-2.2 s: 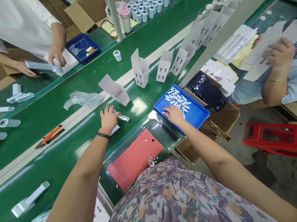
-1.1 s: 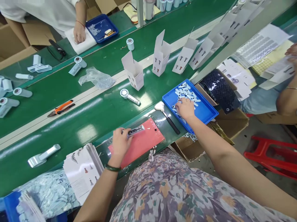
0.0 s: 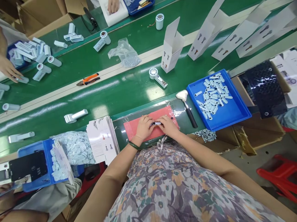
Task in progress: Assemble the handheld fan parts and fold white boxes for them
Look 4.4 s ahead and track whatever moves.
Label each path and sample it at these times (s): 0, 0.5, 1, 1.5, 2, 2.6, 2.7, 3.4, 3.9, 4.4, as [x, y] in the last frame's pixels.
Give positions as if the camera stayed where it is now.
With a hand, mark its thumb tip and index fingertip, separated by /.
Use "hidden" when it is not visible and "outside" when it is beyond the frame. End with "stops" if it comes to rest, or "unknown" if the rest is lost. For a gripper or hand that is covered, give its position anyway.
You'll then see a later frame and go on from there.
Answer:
light blue handheld fan: [154, 124] [156, 123] [155, 127] [155, 124] [155, 123] [145, 80] [162, 73] stops
light blue handheld fan: [76, 116] [76, 116] [76, 116] [76, 116] [76, 116] [76, 116] [76, 116] [92, 112] [156, 122] [154, 123]
small light blue handle cover: [158, 123] [158, 124] [157, 126] [157, 124] [157, 123] [148, 83] [166, 77] stops
small light blue handle cover: hidden hidden hidden hidden hidden hidden [206, 97] [168, 121] [161, 121] [156, 123]
left hand: [154, 125]/[155, 123] [154, 126]/[155, 126] [153, 128]/[156, 125] [152, 127]/[155, 125] [151, 128]/[154, 124] [136, 86]/[141, 79] [124, 94]/[123, 86] [91, 113]/[90, 111] [155, 125]/[155, 122] [155, 124]/[156, 124]
right hand: [158, 124]/[154, 123] [158, 125]/[154, 122] [157, 127]/[153, 123] [157, 127]/[152, 122] [158, 125]/[153, 120] [198, 100]/[195, 100] [198, 101]/[196, 98] [167, 123]/[165, 121] [163, 122]/[160, 121] [159, 123]/[157, 123]

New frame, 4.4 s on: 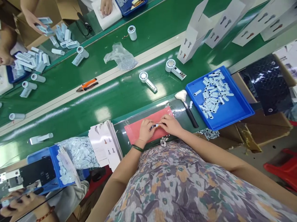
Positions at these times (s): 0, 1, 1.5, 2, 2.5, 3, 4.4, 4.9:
light blue handheld fan: [154, 126] [159, 125] [137, 95] [151, 89] stops
small light blue handle cover: [156, 126] [162, 124] [141, 97] [153, 92] stops
small light blue handle cover: hidden hidden hidden hidden [211, 109] [207, 124] [206, 131] [239, 142]
left hand: [156, 126]/[157, 125] [154, 128]/[157, 126] [130, 96]/[132, 95] [159, 118]/[164, 115] [193, 107]/[191, 103] [188, 105]/[189, 104] [206, 131]/[207, 125] [237, 143]/[235, 139]
right hand: [160, 124]/[158, 125] [159, 127]/[154, 125] [211, 108]/[206, 107] [209, 104]/[206, 106] [212, 106]/[210, 105] [206, 126]/[206, 126] [211, 130]/[205, 132] [246, 147]/[243, 147]

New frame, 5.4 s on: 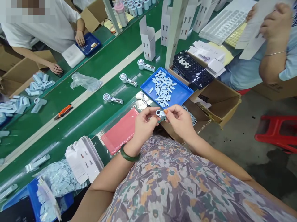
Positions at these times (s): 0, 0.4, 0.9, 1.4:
small light blue handle cover: [161, 113] [150, 117] [145, 115] [154, 114]
left hand: [157, 119]/[160, 110] [146, 119]/[148, 111] [120, 134]/[120, 130] [146, 137]/[149, 129]
right hand: [162, 110]/[165, 115] [154, 116]/[154, 117] [144, 120]/[144, 119] [152, 116]/[154, 117]

